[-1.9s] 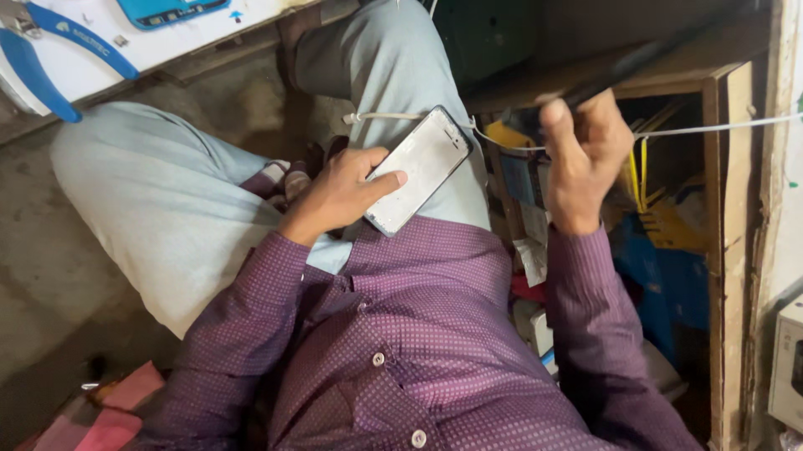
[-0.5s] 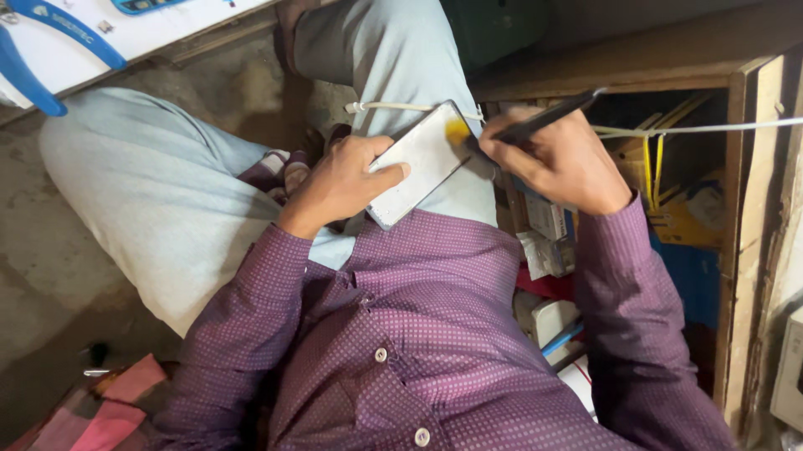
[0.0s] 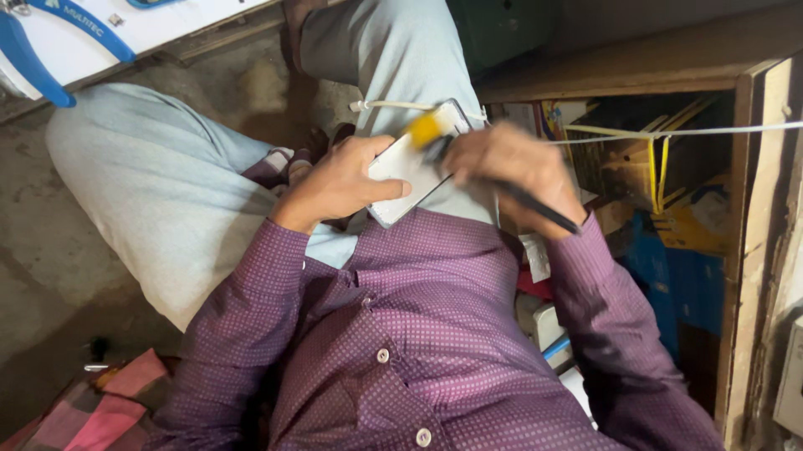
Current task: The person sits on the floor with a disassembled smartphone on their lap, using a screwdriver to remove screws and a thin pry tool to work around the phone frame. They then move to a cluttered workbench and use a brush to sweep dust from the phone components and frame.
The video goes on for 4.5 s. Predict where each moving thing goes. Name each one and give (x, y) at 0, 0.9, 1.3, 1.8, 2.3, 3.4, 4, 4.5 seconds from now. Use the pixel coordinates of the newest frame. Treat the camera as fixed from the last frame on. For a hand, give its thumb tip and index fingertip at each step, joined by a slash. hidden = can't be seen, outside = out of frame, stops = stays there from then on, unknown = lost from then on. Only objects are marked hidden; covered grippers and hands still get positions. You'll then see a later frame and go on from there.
silver phone frame with black rim: (417, 164) (423, 170) (425, 162) (432, 164) (424, 155) (186, 98) outside outside
black brush with yellow bristles: (496, 179) (497, 149) (477, 197) (522, 100) (510, 104) outside outside (503, 15)
left hand: (407, 189)/(400, 167) (413, 190)/(404, 164) (411, 186)/(406, 161) (413, 190)/(413, 156) (393, 174)/(387, 148) (186, 177)/(169, 153) (266, 75)/(254, 59) outside
right hand: (464, 181)/(457, 166) (489, 178)/(453, 160) (475, 186)/(460, 172) (498, 96)/(489, 74) (479, 95)/(477, 77) outside outside outside

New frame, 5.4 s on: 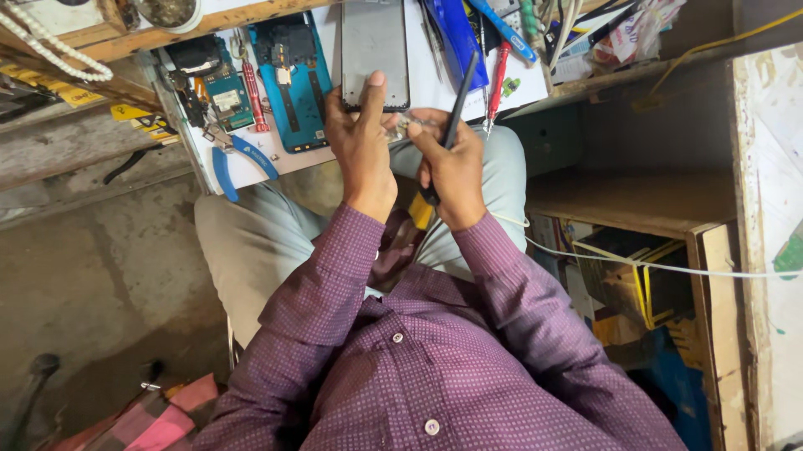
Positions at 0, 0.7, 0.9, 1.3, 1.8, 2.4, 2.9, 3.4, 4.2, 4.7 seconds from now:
silver phone frame with black rim: (375, 48) (384, 52) (384, 51) (383, 58) (383, 58) (383, 58) (383, 58) (383, 58) (401, 144) (401, 145)
black brush with yellow bristles: (447, 140) (447, 119) (448, 117) (452, 112) (479, 201) (493, 249) (502, 195) (479, 170) (475, 168) (478, 119)
small circuit board: (401, 124) (399, 127) (400, 128) (403, 219) stops
white sliding work tray: (358, 75) (358, 75) (358, 75) (358, 75) (353, 86) (361, 120) (364, 137) stops
left hand: (377, 70)/(364, 69) (378, 90)/(380, 79) (383, 101)/(370, 88) (391, 136)/(365, 122) (336, 145)/(348, 146) (356, 211)/(364, 213) (401, 270)/(407, 258) (417, 216)/(397, 165) (427, 213)/(411, 176) (427, 214)/(412, 174)
right hand: (403, 111)/(406, 97) (410, 78)/(407, 61) (412, 75)/(407, 59) (433, 98)/(432, 72) (454, 185)/(440, 189) (470, 236)/(458, 248) (472, 190)/(466, 177) (462, 149)/(453, 134) (445, 141)/(461, 155) (444, 121)/(459, 131)

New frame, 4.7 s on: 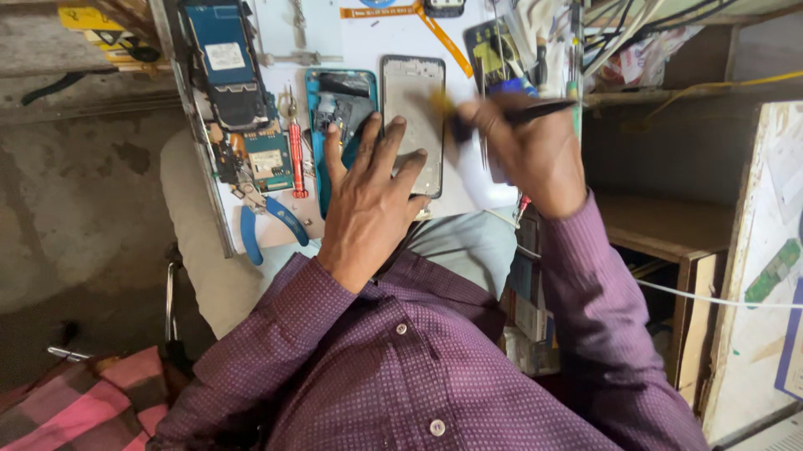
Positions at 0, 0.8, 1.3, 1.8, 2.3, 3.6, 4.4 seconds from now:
black brush with yellow bristles: (504, 114) (505, 102) (442, 101) (503, 68) (514, 91) (471, 103) (454, 143)
left hand: (425, 202)/(418, 159) (430, 199)/(406, 132) (432, 200)/(421, 138) (430, 202)/(422, 134) (420, 201)/(394, 120) (420, 196)/(379, 97) (418, 193)/(382, 91)
right hand: (470, 109)/(480, 123) (475, 106)/(476, 83) (420, 100)/(421, 76) (466, 69)/(470, 55) (478, 91)/(482, 73) (451, 107)/(441, 108) (433, 156)/(421, 146)

